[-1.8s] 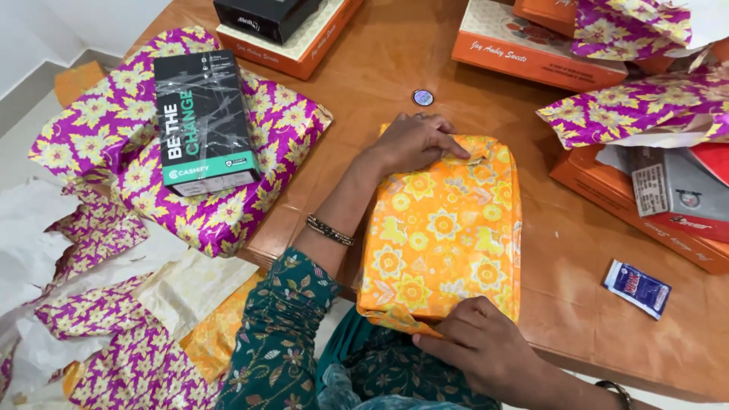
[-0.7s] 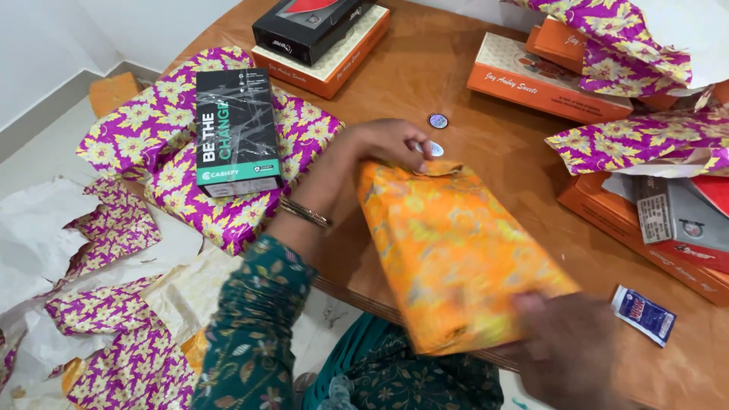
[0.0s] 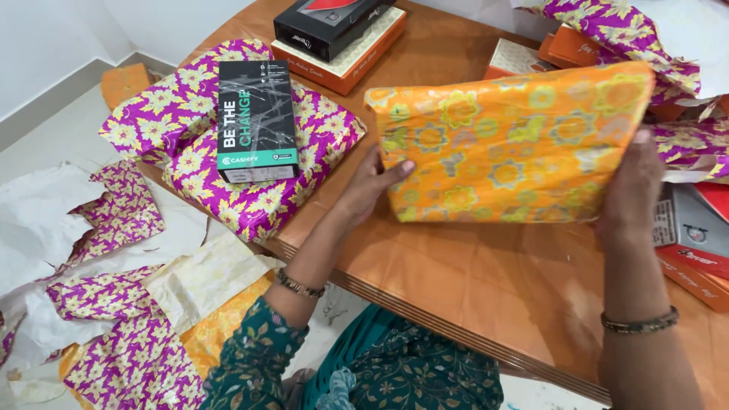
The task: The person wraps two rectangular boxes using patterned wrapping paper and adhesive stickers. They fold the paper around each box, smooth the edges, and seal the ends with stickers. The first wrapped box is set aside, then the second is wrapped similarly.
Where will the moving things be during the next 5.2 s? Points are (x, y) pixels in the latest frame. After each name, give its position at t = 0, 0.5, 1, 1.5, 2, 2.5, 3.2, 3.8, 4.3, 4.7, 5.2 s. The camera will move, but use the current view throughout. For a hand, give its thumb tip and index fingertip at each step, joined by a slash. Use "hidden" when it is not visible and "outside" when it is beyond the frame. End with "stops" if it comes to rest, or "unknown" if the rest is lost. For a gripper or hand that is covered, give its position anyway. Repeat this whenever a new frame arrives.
orange floral wrapped box: (507, 146) (440, 179) (435, 184) (434, 186) (433, 189) (379, 136) (254, 131) (251, 129) (236, 119) (240, 128) (248, 129)
black and teal Cashify box: (256, 120) (256, 120) (256, 120) (278, 96) (425, 83) stops
left hand: (410, 165)/(405, 142) (380, 172)/(376, 158) (374, 178)/(335, 156) (317, 137)/(256, 99) (369, 195)/(343, 174) (306, 149)/(271, 110) (208, 174)/(166, 166) (226, 177)/(167, 167) (256, 200)/(231, 182) (253, 208)/(235, 191) (256, 203)/(224, 186)
right hand: (647, 132)/(614, 134) (508, 160)/(497, 168) (499, 164)/(493, 180) (499, 163)/(494, 172) (498, 169)/(491, 175) (469, 157)/(452, 159) (308, 81)/(314, 93) (294, 68)/(301, 66) (351, 144)/(305, 67) (338, 139)/(313, 76) (348, 158)/(334, 88)

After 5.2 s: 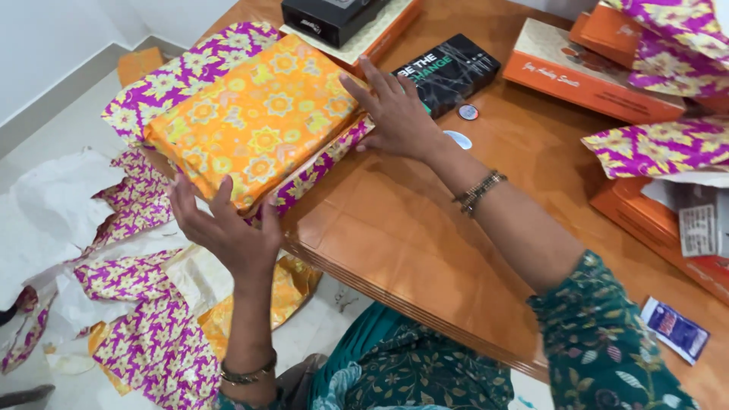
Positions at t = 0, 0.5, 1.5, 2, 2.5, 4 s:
orange floral wrapped box: (255, 123) (289, 137) stops
purple floral wrapping paper sheet: (683, 20) outside (640, 194) (577, 276) (543, 258) (483, 222)
left hand: (266, 198)/(233, 182) (522, 193)/(531, 165) (457, 197)/(442, 150) (519, 265)/(494, 195) (376, 178)/(375, 123) (521, 181)/(515, 149)
right hand: (361, 150)/(345, 77) outside (533, 333)/(531, 304) (522, 291)/(545, 231) (536, 306)/(539, 255) (591, 98)/(592, 72)

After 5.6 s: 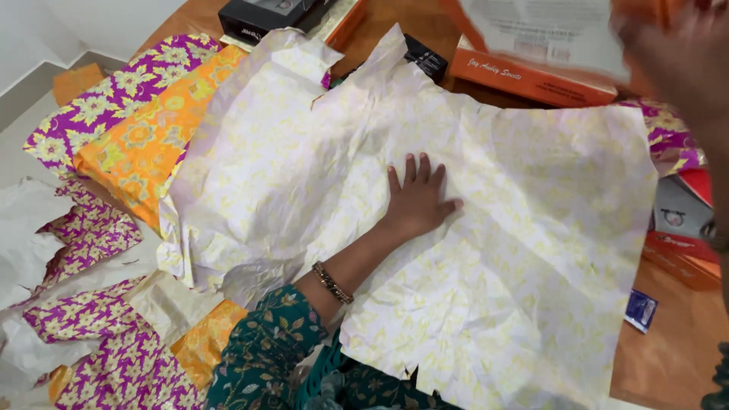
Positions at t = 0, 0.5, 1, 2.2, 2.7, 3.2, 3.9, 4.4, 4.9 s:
purple floral wrapping paper sheet: (416, 222) (403, 238) (403, 238) (404, 242) (404, 241) (396, 245) (384, 237) (407, 238) (490, 259)
cream and orange sweets box: hidden (456, 238) (429, 221) (450, 224) (453, 226) (454, 233) (460, 232) (457, 233) hidden
left hand: (460, 202)/(439, 164) (399, 224)/(405, 201) (380, 192)/(396, 182) (402, 211)/(402, 194) (406, 209)/(401, 204) (401, 215)/(400, 199) (260, 186)/(209, 139) (328, 180)/(333, 115) (511, 245)/(524, 194)

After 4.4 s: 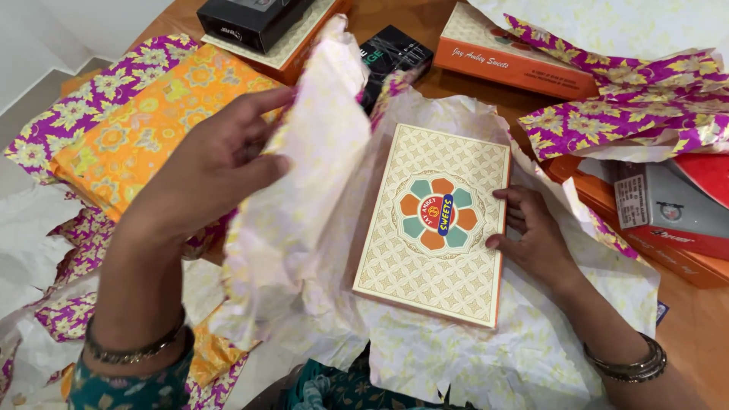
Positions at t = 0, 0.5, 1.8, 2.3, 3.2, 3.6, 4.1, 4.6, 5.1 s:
purple floral wrapping paper sheet: (376, 228) (460, 247) (474, 246) (472, 243) (475, 245) (476, 240) (485, 241) (492, 237) (480, 239)
left hand: (288, 170)/(293, 103) (477, 231)/(493, 179) (499, 203)/(506, 167) (503, 205)/(508, 175) (499, 206)/(511, 168) (504, 199)/(519, 162) (517, 169)/(508, 164) (519, 134)/(513, 125) (473, 310)/(493, 260)
right hand: (485, 243)/(498, 195) (497, 224)/(506, 176) (515, 217)/(517, 181) (530, 175)/(519, 137) (534, 150)/(530, 128) (491, 251)/(515, 202) (459, 318)/(497, 250) (453, 318)/(503, 258) (687, 316)/(690, 297)

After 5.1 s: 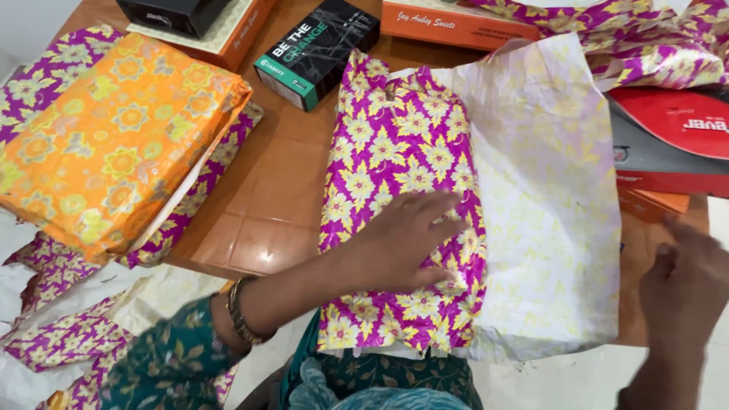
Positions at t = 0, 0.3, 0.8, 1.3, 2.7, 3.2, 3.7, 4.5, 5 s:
small blue glue sachet: hidden hidden (666, 207) (430, 106) (399, 69) (435, 108) (441, 141) (453, 203) (426, 283)
left hand: (450, 276)/(464, 224) (429, 304)/(464, 248) (440, 284)/(458, 224) (376, 150)/(336, 89) (384, 156)/(350, 93) (418, 131)/(417, 89) stops
right hand: (648, 252)/(650, 234) (630, 248)/(637, 244) (655, 234)/(658, 226) (456, 112)/(446, 84) (437, 89)/(413, 86) (453, 114)/(441, 114) (488, 116)/(470, 116) (477, 231)/(452, 221) (462, 301)/(424, 282)

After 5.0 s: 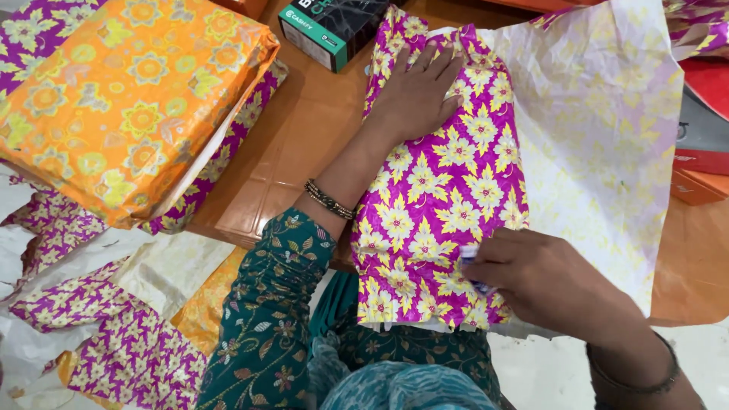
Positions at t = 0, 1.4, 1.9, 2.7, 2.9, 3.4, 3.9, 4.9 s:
purple floral wrapping paper sheet: (490, 177) (491, 178) (498, 182) (481, 185) (484, 190) (480, 192) (439, 193) (439, 184)
small blue glue sachet: (474, 266) (692, 224) (696, 229) (708, 241) stops
left hand: (458, 101)/(459, 56) (454, 95)/(458, 52) (451, 168)/(461, 128) (492, 193)/(519, 168) (509, 205)/(521, 185) (525, 195)/(528, 170) (424, 106)/(427, 80) (392, 123)/(383, 117)
right hand: (501, 286)/(461, 263) (677, 233)/(700, 218) (647, 227)/(669, 187) (600, 172)/(597, 108) (591, 182)/(596, 111) (578, 183)/(582, 113) (467, 167)/(469, 100) (405, 195)/(396, 125)

